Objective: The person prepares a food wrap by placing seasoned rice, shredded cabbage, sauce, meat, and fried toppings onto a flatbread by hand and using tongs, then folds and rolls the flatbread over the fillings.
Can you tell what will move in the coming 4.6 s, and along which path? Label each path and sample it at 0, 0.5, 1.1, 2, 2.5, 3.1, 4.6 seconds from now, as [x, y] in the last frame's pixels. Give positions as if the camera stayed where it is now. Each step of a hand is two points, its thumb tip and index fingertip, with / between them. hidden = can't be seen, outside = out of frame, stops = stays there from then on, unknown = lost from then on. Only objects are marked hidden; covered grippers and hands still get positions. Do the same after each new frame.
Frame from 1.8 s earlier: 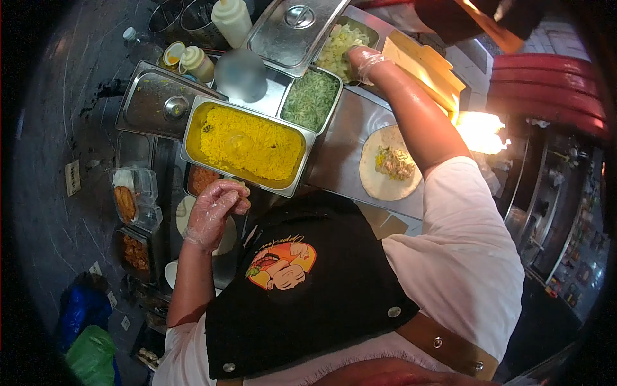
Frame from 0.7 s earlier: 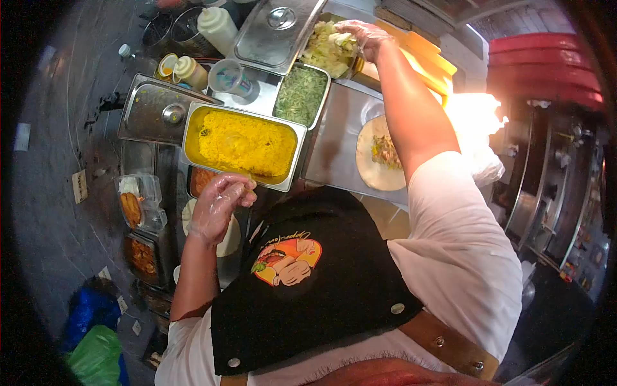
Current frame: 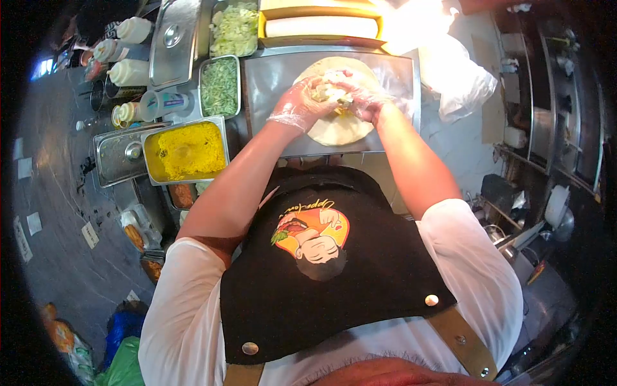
handful of shredded cabbage: [331, 93] [347, 94] [345, 95] [336, 95] [341, 97] [335, 94] [339, 100]
left hand: [335, 102]/[319, 82] [354, 94]/[340, 86] [341, 99]/[335, 100] [339, 105]/[334, 76] [334, 97]/[334, 86] [332, 89]/[326, 87] [337, 101]/[336, 92]
right hand: [330, 80]/[328, 75] [349, 75]/[345, 71] [343, 98]/[338, 91] [350, 106]/[330, 90] [361, 103]/[345, 88] [342, 94]/[336, 89] [350, 104]/[342, 88]

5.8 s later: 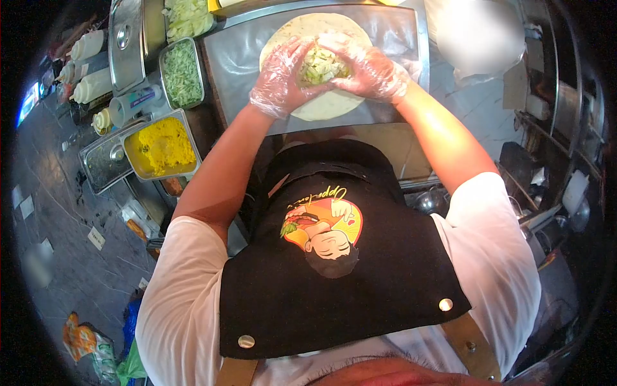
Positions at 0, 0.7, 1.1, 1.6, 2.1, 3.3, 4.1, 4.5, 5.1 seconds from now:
handful of shredded cabbage: [322, 67] [313, 68] [305, 70] [321, 65] [310, 66] [295, 94] hidden hidden hidden
left hand: [325, 86]/[314, 40] [306, 67]/[306, 48] [295, 66]/[297, 51] [315, 72]/[304, 45] [316, 69]/[313, 52] [241, 213]/[242, 201] [232, 321]/[233, 320] [238, 322]/[239, 320] [251, 319]/[250, 317]
right hand: [333, 78]/[321, 43] [334, 73]/[319, 54] [324, 73]/[309, 57] [349, 66]/[326, 48] [334, 73]/[312, 62] [331, 99]/[329, 87] [227, 267]/[222, 256] [223, 313]/[216, 309] [224, 304]/[222, 300]

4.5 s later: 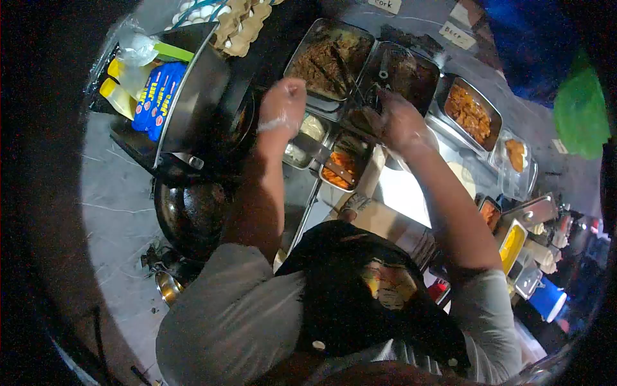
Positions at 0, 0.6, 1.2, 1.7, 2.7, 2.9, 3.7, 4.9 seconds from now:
metal tongs: [335, 68] [329, 73] [333, 74] [337, 52] [330, 79] [332, 77] [348, 60] [529, 286]
portion of shredded meat: hidden hidden hidden hidden hidden hidden [329, 53] [496, 187]
left hand: [302, 89]/[300, 86] [294, 127]/[295, 122] [292, 131]/[294, 128] [291, 130]/[295, 127] [286, 144]/[289, 142] [284, 144]/[287, 141] [280, 130]/[290, 133] [502, 190]/[502, 210]
right hand: [372, 114]/[380, 96] [352, 93]/[351, 84] [357, 86]/[360, 85] [362, 67]/[366, 62] [352, 96]/[352, 80] [359, 91]/[359, 84] [371, 68]/[369, 62] [515, 293]/[524, 281]

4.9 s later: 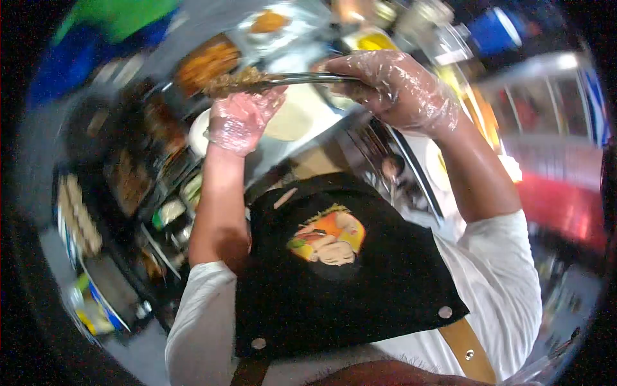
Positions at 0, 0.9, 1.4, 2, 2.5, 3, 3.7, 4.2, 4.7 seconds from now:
metal tongs: [299, 78] [466, 167] [464, 173] [465, 172] [471, 173] [483, 169] [468, 182] [471, 178] [470, 175]
portion of shredded meat: [236, 81] [439, 150] [438, 154] [438, 154] [444, 155] [453, 156] stops
left hand: [233, 79]/[267, 76] [456, 141]/[452, 137] [453, 143]/[453, 144] [453, 136]/[451, 138] [454, 140]/[452, 141] [455, 141]/[454, 143] [448, 140]/[446, 138] [457, 149]/[455, 146] [452, 148]/[448, 143]
right hand: [343, 92]/[334, 71] [471, 181]/[471, 177] [469, 185]/[469, 177] [471, 186]/[471, 177] [479, 183]/[479, 178] [490, 179]/[490, 176] [475, 198]/[476, 199] [477, 191]/[478, 188] [477, 188]/[475, 183]

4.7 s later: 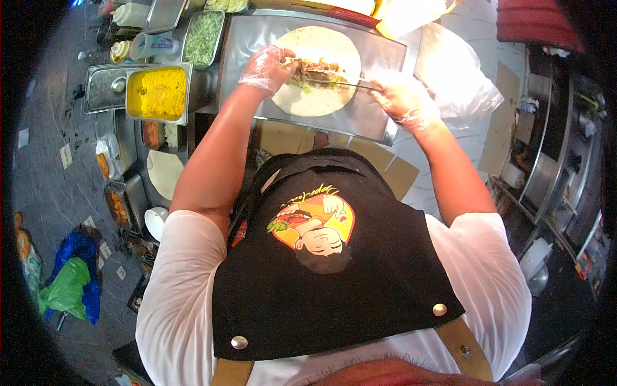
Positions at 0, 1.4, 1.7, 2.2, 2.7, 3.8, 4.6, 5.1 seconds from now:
metal tongs: [345, 82] [347, 80] [339, 81] [242, 116] [144, 269] hidden hidden hidden
left hand: [297, 63]/[291, 58] [286, 69]/[282, 61] [253, 98]/[249, 89] [202, 188]/[201, 182] [192, 271]/[192, 268] [155, 215]/[154, 209] [193, 222]/[197, 216] [162, 227]/[173, 226]
right hand: [375, 92]/[371, 82] [377, 94]/[376, 87] [371, 95]/[370, 86] [266, 127]/[268, 104] [146, 265]/[141, 257] [146, 346]/[133, 340] [317, 161]/[313, 150] [255, 188]/[259, 172]

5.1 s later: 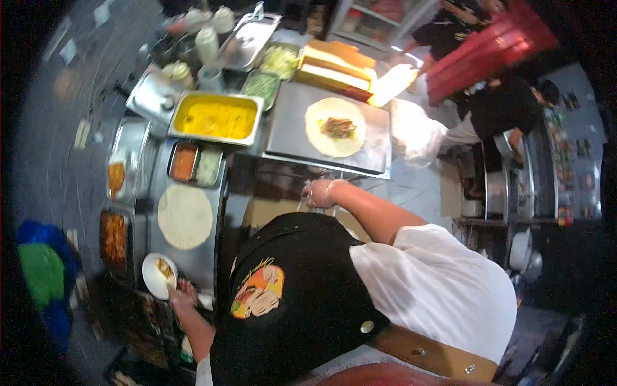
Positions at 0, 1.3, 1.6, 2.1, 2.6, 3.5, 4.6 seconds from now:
white bowl: [160, 275] [337, 142] [330, 144] [310, 148] [311, 148] [327, 137] [229, 180]
handful of fried toppings: [164, 268] [302, 165] hidden hidden hidden [290, 165] [308, 123]
left hand: [163, 281]/[178, 281] [321, 148]/[312, 160] [321, 148]/[310, 159] [298, 151]/[291, 160] [300, 151]/[292, 161] [315, 139]/[298, 153] [224, 198]/[228, 213]
right hand: [310, 204]/[306, 197] [353, 155]/[347, 152] [346, 165]/[338, 162] [321, 171]/[313, 170] [323, 171]/[315, 168] [318, 123]/[315, 129] [289, 95]/[275, 107]

